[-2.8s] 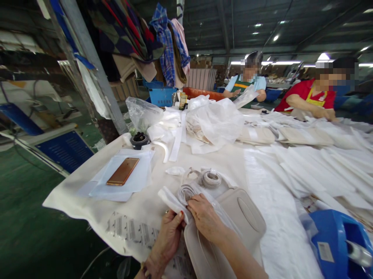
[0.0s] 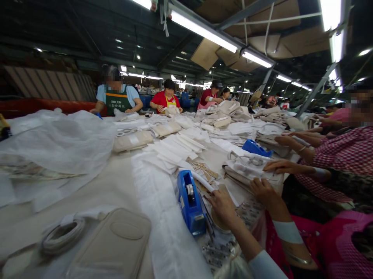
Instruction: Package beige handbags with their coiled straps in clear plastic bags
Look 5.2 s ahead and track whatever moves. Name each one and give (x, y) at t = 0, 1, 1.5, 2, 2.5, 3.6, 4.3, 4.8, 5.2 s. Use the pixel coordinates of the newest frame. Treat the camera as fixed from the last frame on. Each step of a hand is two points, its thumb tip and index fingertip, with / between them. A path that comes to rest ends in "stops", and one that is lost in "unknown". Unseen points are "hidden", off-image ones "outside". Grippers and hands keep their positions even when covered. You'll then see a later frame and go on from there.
flat metal strip tool: hidden (211, 182) (214, 170) (139, 215) outside hidden hidden hidden hidden
right hand: (212, 197)/(213, 198) (213, 192)/(214, 196) (213, 182)/(210, 188) (157, 228)/(146, 218) outside outside outside outside outside

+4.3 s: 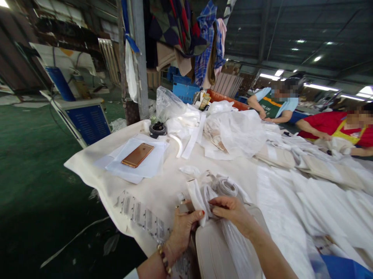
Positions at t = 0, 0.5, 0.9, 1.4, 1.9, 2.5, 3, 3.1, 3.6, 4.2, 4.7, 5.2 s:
left hand: (205, 213)/(201, 204) (204, 212)/(197, 212) (204, 213)/(198, 214) (196, 216)/(199, 224) (191, 214)/(190, 223) (192, 214)/(189, 204) (194, 212)/(192, 207) (195, 211)/(194, 211) (195, 212)/(190, 227) (194, 218)/(196, 230) (193, 216)/(196, 225) (191, 224)/(194, 231)
right hand: (213, 212)/(206, 207) (210, 209)/(206, 212) (205, 213)/(207, 219) (205, 213)/(201, 215) (201, 212)/(194, 217) (200, 213)/(198, 216) (201, 212)/(201, 216) (202, 212)/(201, 216) (201, 216)/(199, 214) (204, 214)/(200, 214) (204, 218)/(196, 214) (201, 217)/(197, 216)

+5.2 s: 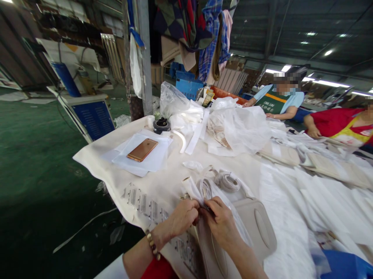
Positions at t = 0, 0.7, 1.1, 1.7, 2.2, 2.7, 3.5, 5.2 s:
left hand: (195, 215)/(198, 221) (203, 207)/(201, 201) (205, 207)/(201, 203) (205, 210)/(205, 203) (210, 207)/(207, 198) (209, 206)/(208, 201) (209, 203)/(209, 197) unknown
right hand: (205, 209)/(201, 208) (209, 205)/(202, 206) (209, 206)/(201, 205) (210, 207)/(202, 203) (213, 208)/(208, 206) (215, 204)/(211, 212) (211, 203)/(210, 207) outside

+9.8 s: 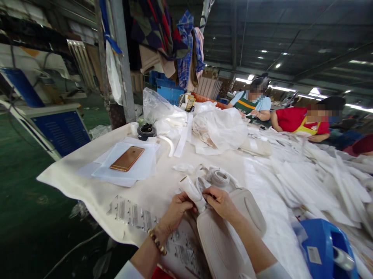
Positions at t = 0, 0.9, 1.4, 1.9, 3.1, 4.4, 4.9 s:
beige handbag with coiled straps: (230, 232) (215, 237) (208, 234) (207, 235) (205, 237) (207, 242) (207, 242)
left hand: (196, 208)/(200, 202) (197, 207)/(189, 193) (197, 178)/(191, 169) (196, 180)/(190, 166) (198, 185)/(199, 168) (204, 175)/(203, 167) (219, 176)/(220, 174)
right hand: (205, 196)/(201, 198) (250, 212)/(254, 235) (232, 199)/(235, 196) (230, 201)/(233, 197) (229, 201)/(232, 201) unknown

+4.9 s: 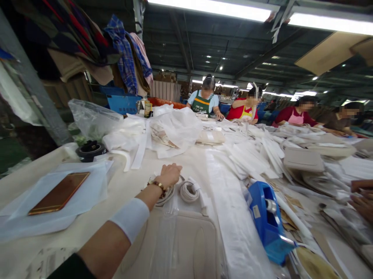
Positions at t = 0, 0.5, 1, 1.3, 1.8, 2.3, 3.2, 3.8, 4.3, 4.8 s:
beige handbag with coiled straps: (174, 244) (174, 244) (175, 254) (176, 253) (178, 254) (173, 251) (170, 240) (168, 222) (166, 236) (170, 237)
left hand: (178, 175)/(180, 172) (178, 172)/(185, 166) (150, 220)/(150, 204) (153, 220)/(151, 205) (153, 220)/(151, 205) (151, 219)/(151, 204) (150, 216)/(151, 211) (197, 272)/(192, 238) (141, 192)/(139, 180) (129, 201)/(128, 192)

